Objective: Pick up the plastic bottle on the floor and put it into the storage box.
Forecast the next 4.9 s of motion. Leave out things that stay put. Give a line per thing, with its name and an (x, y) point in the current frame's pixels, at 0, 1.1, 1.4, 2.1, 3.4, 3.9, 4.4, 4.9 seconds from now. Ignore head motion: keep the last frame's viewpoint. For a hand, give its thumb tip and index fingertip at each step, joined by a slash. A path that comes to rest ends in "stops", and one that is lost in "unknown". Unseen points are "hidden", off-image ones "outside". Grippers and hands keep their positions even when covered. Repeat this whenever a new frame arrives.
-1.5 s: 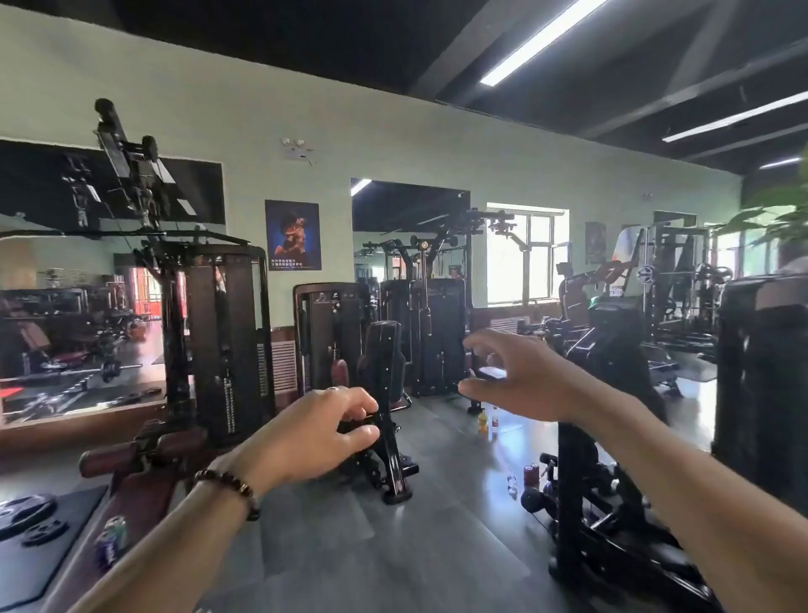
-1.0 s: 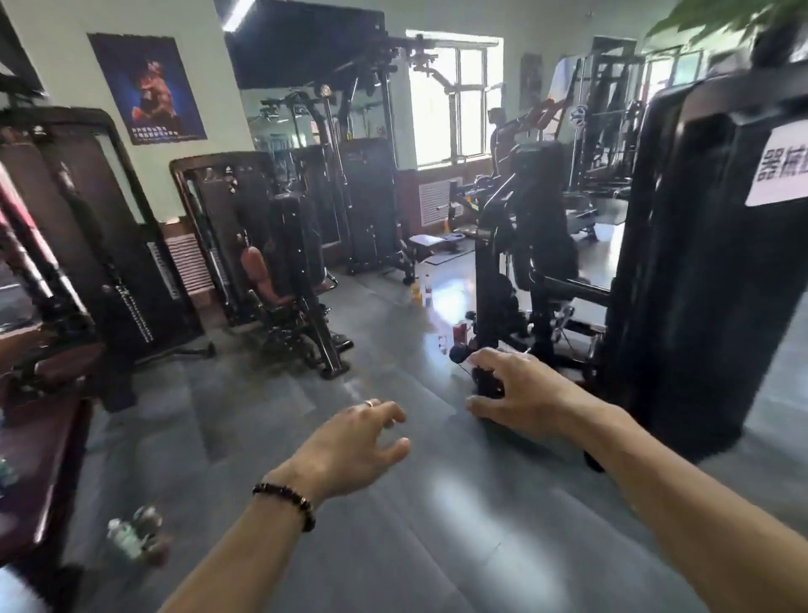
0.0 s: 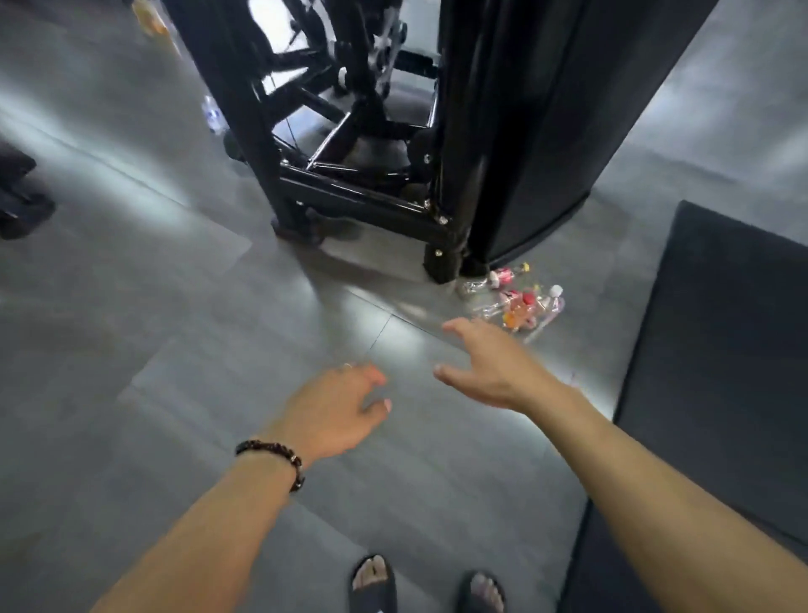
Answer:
orange-label bottle with red cap: (518, 312) (528, 305) (525, 307) (396, 319) outside outside outside outside
pink-label clear bottle with white cap: (544, 312) (545, 303) (549, 306) (425, 264) outside outside outside outside
left hand: (388, 399)/(386, 377) (536, 318)/(528, 298) (532, 321)/(522, 301) (416, 325)/(387, 311) outside outside outside outside
right hand: (435, 367)/(442, 322) (533, 311)/(556, 290) (541, 310)/(560, 289) (424, 280)/(418, 238) outside outside outside outside

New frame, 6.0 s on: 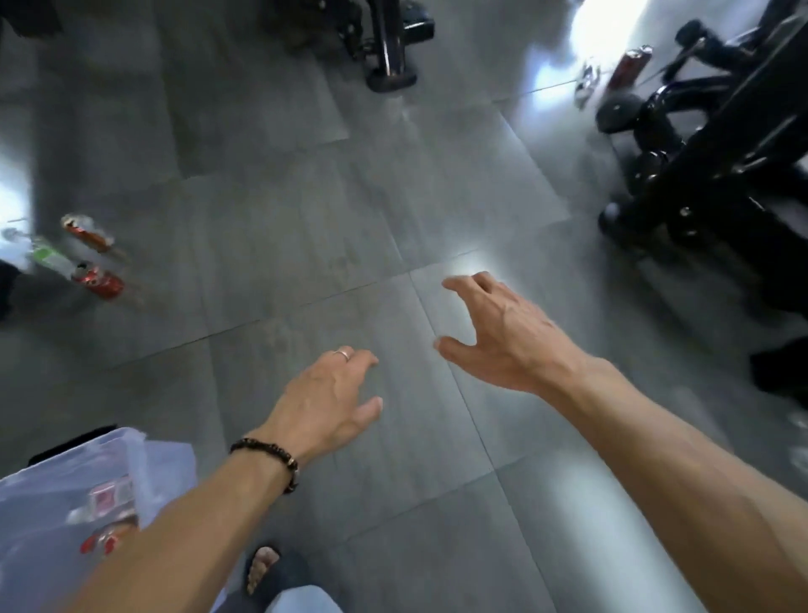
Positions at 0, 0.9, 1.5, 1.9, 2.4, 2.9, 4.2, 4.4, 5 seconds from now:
empty cola bottle with yellow cap: outside outside outside outside outside outside (247, 556) (139, 567) (29, 604)
empty cola bottle with yellow cap: outside outside outside outside outside outside (326, 521) (210, 510) (66, 567)
left hand: (386, 392)/(378, 355) outside outside outside outside outside outside/(200, 597) outside outside
right hand: (434, 333)/(441, 273) outside outside outside outside outside (289, 570)/(298, 426) (165, 554)/(183, 430) (38, 598)/(46, 532)

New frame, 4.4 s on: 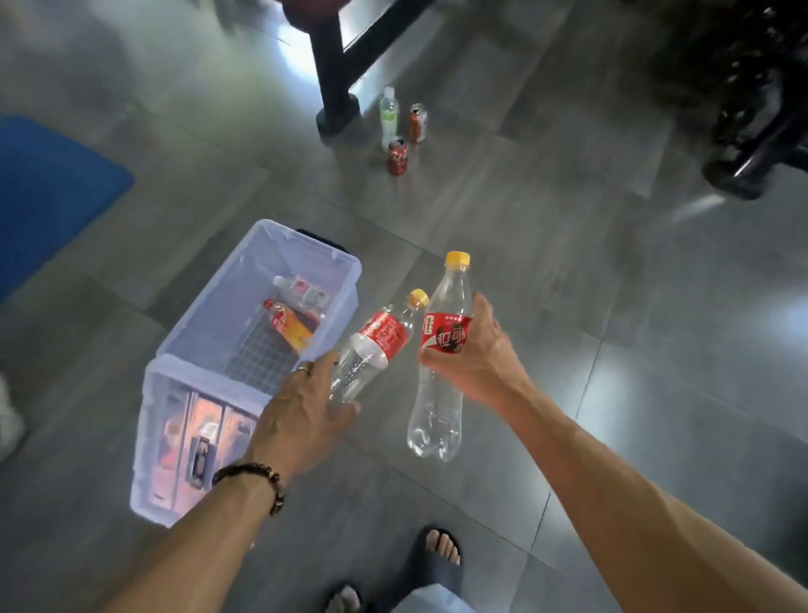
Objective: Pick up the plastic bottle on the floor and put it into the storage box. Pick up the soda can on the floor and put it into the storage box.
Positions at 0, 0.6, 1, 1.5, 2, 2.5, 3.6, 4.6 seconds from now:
empty cola bottle with yellow cap: (376, 345) (267, 319) (276, 337) (270, 349) stops
empty cola bottle with yellow cap: (443, 356) (277, 302) (286, 317) stops
red cola can: (398, 157) (398, 157) (398, 157) (398, 157) (398, 157) (398, 157) (398, 151) (405, 131)
orange soda can: (418, 123) (418, 123) (418, 123) (418, 123) (418, 123) (418, 123) (417, 117) (421, 103)
left hand: (357, 400)/(340, 351) (249, 328)/(227, 315) (264, 345)/(241, 338) (264, 334)/(245, 322) (293, 258)/(287, 242) (401, 119)/(389, 107) (413, 146)/(395, 137) (426, 121)/(397, 116)
right hand: (418, 354)/(460, 296) (259, 305)/(283, 275) (273, 323)/(289, 296) (277, 307)/(290, 290) (312, 221)/(330, 197) (430, 88)/(452, 72) (415, 128)/(423, 109) (422, 112)/(416, 96)

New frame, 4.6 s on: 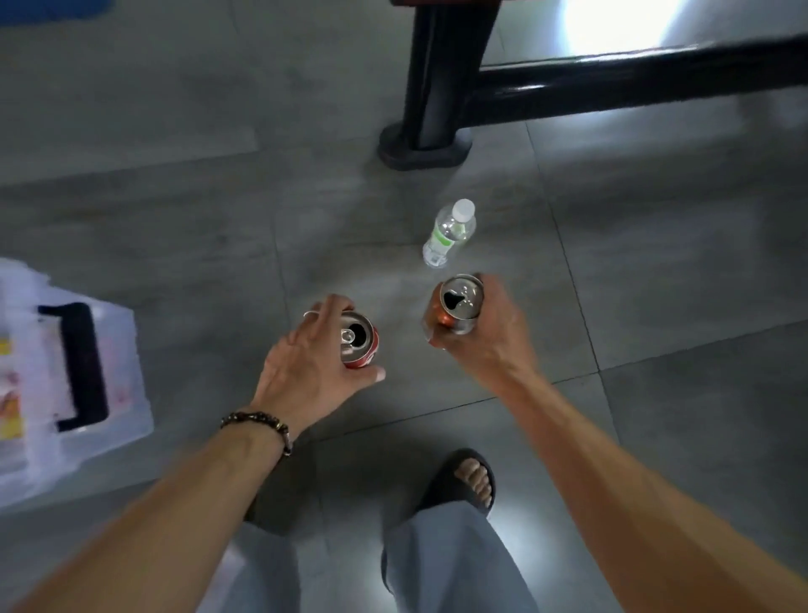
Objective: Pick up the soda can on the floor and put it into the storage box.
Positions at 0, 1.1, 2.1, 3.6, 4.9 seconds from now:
red cola can: (355, 341) outside outside stops
orange soda can: (456, 305) outside (28, 445) stops
left hand: (392, 372)/(356, 310) outside outside outside outside
right hand: (428, 330)/(461, 284) outside outside outside outside

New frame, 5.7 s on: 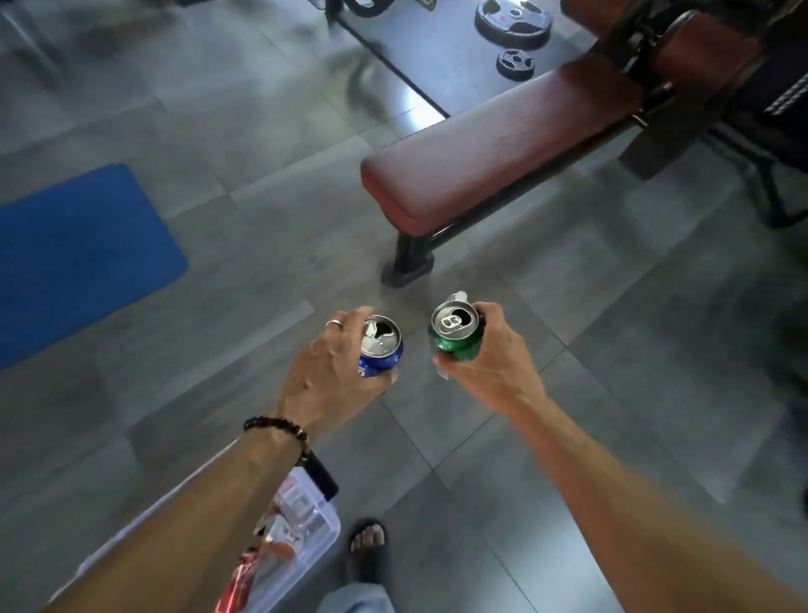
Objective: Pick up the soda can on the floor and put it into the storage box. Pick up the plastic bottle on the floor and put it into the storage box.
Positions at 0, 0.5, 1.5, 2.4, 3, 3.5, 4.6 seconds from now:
blue Pepsi can: (379, 345) (219, 566) (215, 548) (191, 567) stops
green soda can: (454, 331) (281, 550) (231, 531) (242, 519) stops
green-label clear bottle with white cap: (458, 298) (458, 298) (458, 298) (458, 298) (458, 298) (453, 321) (275, 529)
left hand: (398, 370)/(373, 309) outside/(189, 561) (186, 569)/(169, 548) (402, 450)/(383, 412) (443, 327)/(438, 301) (456, 332)/(454, 311) outside/(241, 593)
right hand: (436, 356)/(463, 315) (255, 585)/(280, 529) (208, 544)/(233, 507) (437, 423)/(463, 392) (448, 316)/(470, 302) (455, 315)/(460, 315) (261, 534)/(278, 530)

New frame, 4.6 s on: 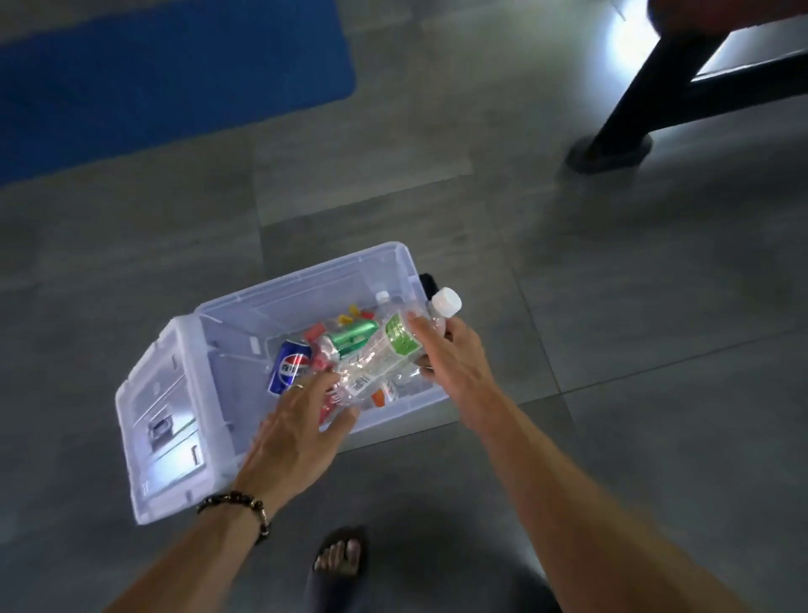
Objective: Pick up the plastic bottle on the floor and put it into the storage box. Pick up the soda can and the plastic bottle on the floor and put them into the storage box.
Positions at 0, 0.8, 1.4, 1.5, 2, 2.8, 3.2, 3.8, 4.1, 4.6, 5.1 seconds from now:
green-label clear bottle with white cap: (390, 348) (273, 350) (273, 350) (273, 350) hidden hidden hidden hidden hidden hidden hidden
left hand: (362, 399)/(353, 372) (233, 407)/(234, 372) outside/(639, 556) outside unknown
right hand: (401, 311)/(411, 329) (269, 328)/(308, 293) outside outside unknown

